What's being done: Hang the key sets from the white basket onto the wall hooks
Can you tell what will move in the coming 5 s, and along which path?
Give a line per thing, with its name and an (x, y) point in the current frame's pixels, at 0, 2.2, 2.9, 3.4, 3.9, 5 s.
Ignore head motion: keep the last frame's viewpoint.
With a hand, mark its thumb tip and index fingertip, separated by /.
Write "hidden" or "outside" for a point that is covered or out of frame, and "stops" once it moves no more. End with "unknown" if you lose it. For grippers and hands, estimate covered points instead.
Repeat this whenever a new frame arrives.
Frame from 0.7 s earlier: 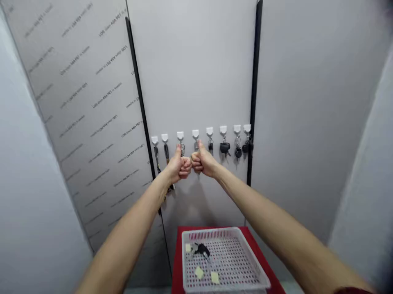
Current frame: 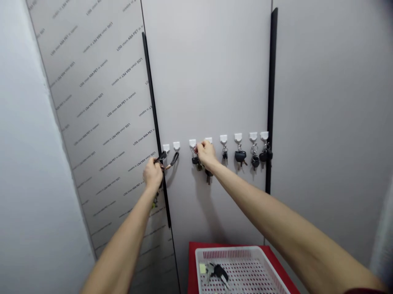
black strap keychain with yellow tag and bow: (157, 189) (172, 173) (181, 179) (225, 264) stops
black car fob with braided strap: (170, 163) (167, 153) (167, 163) (220, 241) hidden hidden
key ring with round yellow-green charm: (196, 160) (254, 265) stops
keys with silver clip: (209, 174) (215, 162) (197, 162) (228, 241) hidden hidden
small black-headed key set: (225, 155) (225, 155) (225, 155) (225, 155) (225, 155) (227, 138)
set of chunky black keys: (265, 155) (265, 155) (265, 155) (265, 155) (265, 155) (268, 147)
left hand: (157, 163)/(159, 161) (169, 141)/(172, 141) (161, 146)/(166, 147) (221, 231)/(223, 228) (232, 246)/(237, 235) (229, 134)/(228, 136)
right hand: (199, 145)/(196, 148) (210, 163)/(211, 162) (197, 156)/(198, 162) (227, 237)/(231, 245) (241, 153)/(244, 144) (274, 139)/(269, 140)

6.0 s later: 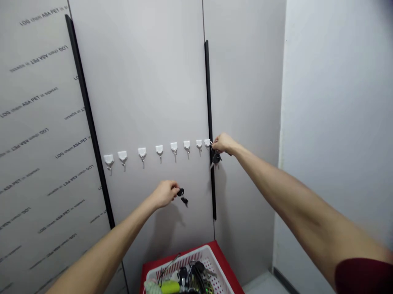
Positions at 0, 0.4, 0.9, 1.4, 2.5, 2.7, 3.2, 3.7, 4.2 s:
black strap keychain with yellow tag and bow: (167, 287) (167, 287) (167, 287) (177, 289) (169, 280) (174, 248) (177, 243) (152, 258) (111, 252)
small black-headed key set: (182, 196) (180, 204) (189, 255) hidden hidden hidden hidden hidden hidden
set of chunky black keys: (216, 158) (218, 149) (202, 246) hidden hidden hidden hidden hidden hidden
left hand: (178, 189)/(179, 195) (177, 199)/(179, 204) (184, 253)/(187, 257) outside/(180, 278) (159, 266)/(161, 273) (165, 272)/(165, 258) (172, 286)/(171, 274) (138, 232)/(144, 229) (109, 195)/(107, 190)
right hand: (215, 149)/(213, 150) (216, 140)/(215, 140) (202, 231)/(200, 233) (193, 257)/(190, 260) outside/(160, 277) (167, 258)/(166, 256) (173, 239)/(171, 246) (153, 243)/(154, 233) (103, 203)/(105, 205)

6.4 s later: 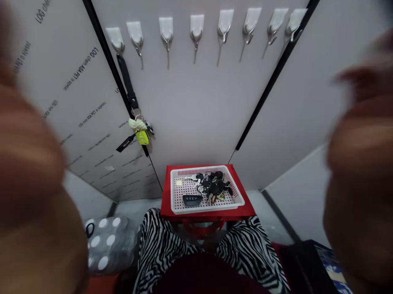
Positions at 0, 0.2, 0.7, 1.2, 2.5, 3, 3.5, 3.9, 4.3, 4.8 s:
black car fob with braided strap: (192, 199) (192, 199) (192, 199) (192, 199) (192, 199) (192, 199) (192, 199) (193, 193) (194, 187) (195, 179)
keys with silver clip: hidden hidden hidden hidden (185, 159) (147, 82) (147, 88) stops

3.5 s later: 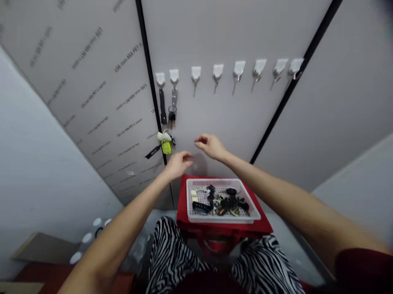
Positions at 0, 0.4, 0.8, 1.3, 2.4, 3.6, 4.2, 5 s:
black car fob with braided strap: (201, 207) (206, 202) (210, 195) (216, 187) (196, 123) stops
bunch of black and silver keys: (211, 193) (211, 193) (211, 193) (211, 193) (211, 193) (212, 191) (212, 196) (221, 155)
left hand: (191, 163)/(193, 159) (213, 214)/(208, 208) (213, 206)/(211, 207) (214, 176)/(216, 176) (199, 99)/(200, 104) (210, 195)/(210, 187) (210, 196)/(211, 192) (221, 148)/(219, 144)
right hand: (196, 145)/(194, 144) (215, 200)/(213, 198) (225, 196)/(221, 194) (221, 182)/(213, 186) (197, 88)/(197, 87) (218, 191)/(220, 193) (228, 188)/(225, 190) (224, 146)/(222, 149)

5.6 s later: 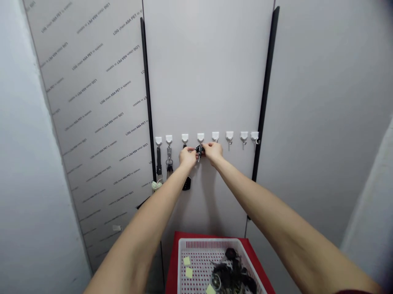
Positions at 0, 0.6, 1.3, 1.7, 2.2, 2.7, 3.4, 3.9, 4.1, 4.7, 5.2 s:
key ring with round yellow-green charm: (231, 285) (231, 285) (231, 285) (231, 285) (231, 285) (231, 285) (231, 285) (221, 276) (219, 275) (222, 206) (232, 151)
small black-headed key set: hidden hidden (213, 241) (211, 232) (219, 170) (217, 150) stops
left hand: (195, 152)/(195, 150) (212, 266)/(212, 253) (212, 241)/(213, 238) (209, 235)/(212, 225) (215, 173)/(213, 166) (216, 160)/(216, 151) (223, 293)/(222, 268) (209, 275)/(215, 265) (210, 264)/(215, 250) (217, 199)/(217, 197) (233, 160)/(235, 151)
right hand: (202, 144)/(199, 148) (226, 264)/(221, 261) (218, 254)/(211, 243) (213, 233)/(212, 236) (221, 164)/(219, 168) (219, 144)/(217, 147) (235, 293)/(226, 273) (229, 275)/(223, 266) (225, 271)/(213, 254) (225, 192)/(224, 196) (234, 143)/(234, 146)

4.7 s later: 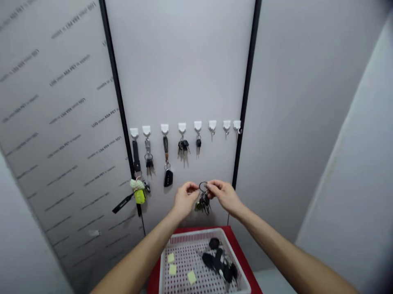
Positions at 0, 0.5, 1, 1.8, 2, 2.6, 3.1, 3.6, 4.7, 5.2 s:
key ring with round yellow-green charm: (203, 200) (213, 141) (212, 149) stops
keys with wide black fob: (209, 261) (209, 261) (209, 261) (202, 244) (200, 236) (221, 187) (228, 166) (233, 141) (227, 146) (227, 146)
set of chunky black keys: (216, 247) (216, 247) (216, 247) (216, 247) (216, 247) (216, 247) (216, 247) (216, 247) (217, 251) (215, 228)
left hand: (198, 193)/(199, 190) (214, 150)/(216, 140) (207, 206)/(208, 195) (200, 251)/(203, 249) (199, 240)/(202, 238) (212, 189)/(216, 184) (216, 165)/(219, 160) (227, 156)/(231, 150) (205, 250)/(208, 253) (207, 230)/(206, 232)
right hand: (206, 185)/(205, 189) (216, 132)/(216, 135) (216, 177)/(213, 172) (218, 251)/(209, 247) (211, 237)/(203, 233) (224, 183)/(222, 184) (234, 168)/(228, 169) (235, 135)/(234, 137) (223, 249)/(222, 247) (219, 237)/(215, 236)

